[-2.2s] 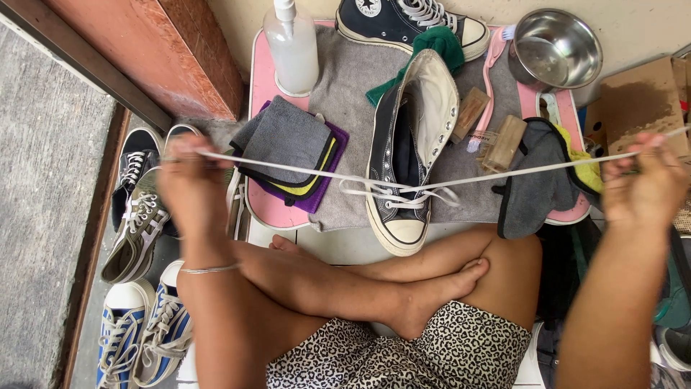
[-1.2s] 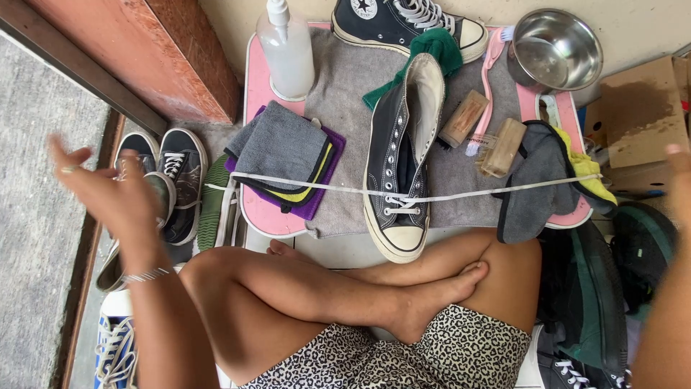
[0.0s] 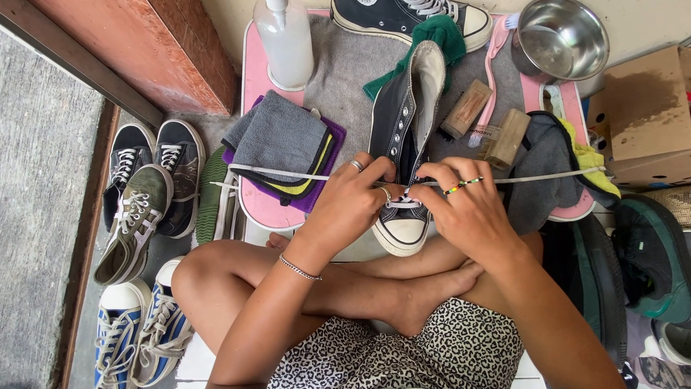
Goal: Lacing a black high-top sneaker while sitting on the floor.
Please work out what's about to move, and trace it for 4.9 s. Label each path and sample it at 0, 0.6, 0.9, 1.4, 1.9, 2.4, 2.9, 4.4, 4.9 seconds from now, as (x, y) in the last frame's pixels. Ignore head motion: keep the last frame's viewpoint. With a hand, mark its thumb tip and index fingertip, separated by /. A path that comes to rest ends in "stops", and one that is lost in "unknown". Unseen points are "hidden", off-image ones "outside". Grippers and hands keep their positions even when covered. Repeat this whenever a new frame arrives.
left hand: (389, 191)/(388, 200) (389, 193)/(388, 195) (387, 192)/(388, 198) (394, 187)/(394, 193) (395, 198)/(386, 201) (384, 194)/(389, 196) (398, 190)/(393, 189) (389, 196)/(385, 192) (375, 181)/(380, 171)
right hand: (422, 191)/(416, 192) (423, 189)/(423, 195) (426, 193)/(422, 186) (425, 190)/(423, 195) (427, 198)/(424, 199) (428, 195)/(422, 195) (422, 186)/(426, 193) (417, 195)/(418, 195) (431, 191)/(429, 172)

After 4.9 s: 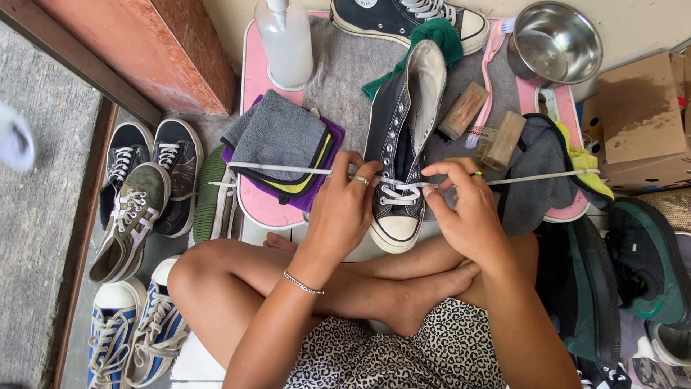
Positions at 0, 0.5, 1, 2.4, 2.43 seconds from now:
left hand: (374, 180)/(379, 170) (376, 177)/(370, 176) (357, 178)/(357, 180) (207, 203)/(232, 197) (226, 203)/(247, 191)
right hand: (429, 191)/(427, 172) (431, 188)/(432, 188) (443, 181)/(452, 183) (611, 157)/(620, 151) (613, 156)/(622, 151)

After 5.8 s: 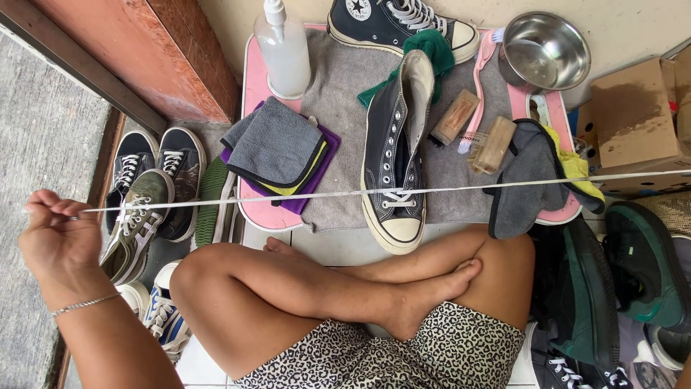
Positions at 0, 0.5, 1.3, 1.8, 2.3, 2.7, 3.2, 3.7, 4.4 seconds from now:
left hand: (30, 200)/(36, 197) outside (343, 183)/(349, 183) (375, 191)/(376, 173) (384, 187)/(390, 168) (382, 184)/(399, 162) (385, 182)/(387, 165) (386, 183)/(378, 174) (395, 200)/(387, 167)

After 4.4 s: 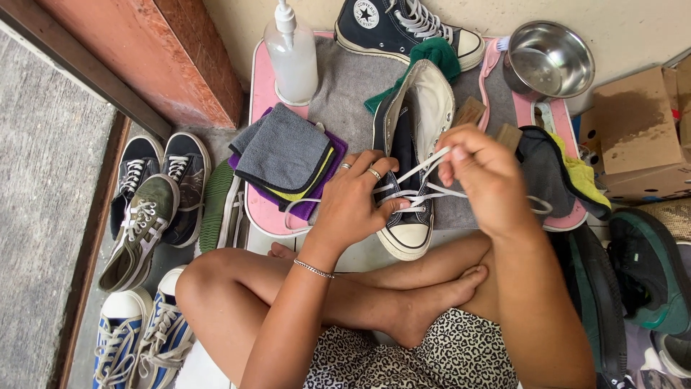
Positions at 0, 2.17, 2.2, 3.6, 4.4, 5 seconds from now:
left hand: (404, 203)/(396, 170) (132, 151)/(132, 148) (143, 152)/(126, 146) (397, 185)/(394, 190) (384, 185)/(393, 185) (396, 187)/(391, 191)

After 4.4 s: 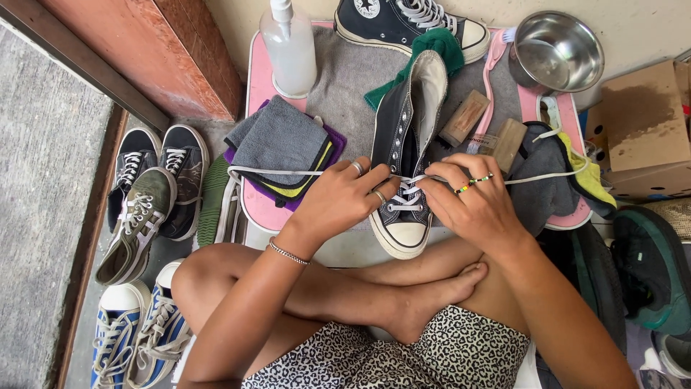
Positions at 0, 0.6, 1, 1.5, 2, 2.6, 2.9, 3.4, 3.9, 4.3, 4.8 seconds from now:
left hand: (383, 183)/(392, 183) (395, 185)/(390, 189) (389, 187)/(383, 186) (388, 183)/(391, 178) (391, 188)/(388, 188) (388, 180)/(384, 176) (391, 179)/(388, 181) (392, 185)/(381, 176) (384, 179)/(387, 177) (357, 179)/(362, 182) (358, 178)/(359, 186)
right hand: (430, 182)/(426, 184) (429, 184)/(430, 185) (428, 186)/(429, 187) (419, 185)/(425, 181) (419, 189)/(427, 175) (423, 183)/(427, 173) (423, 188)/(427, 169) (427, 184)/(442, 171) (424, 188)/(426, 176) (447, 172)/(452, 171) (457, 169)/(460, 168)

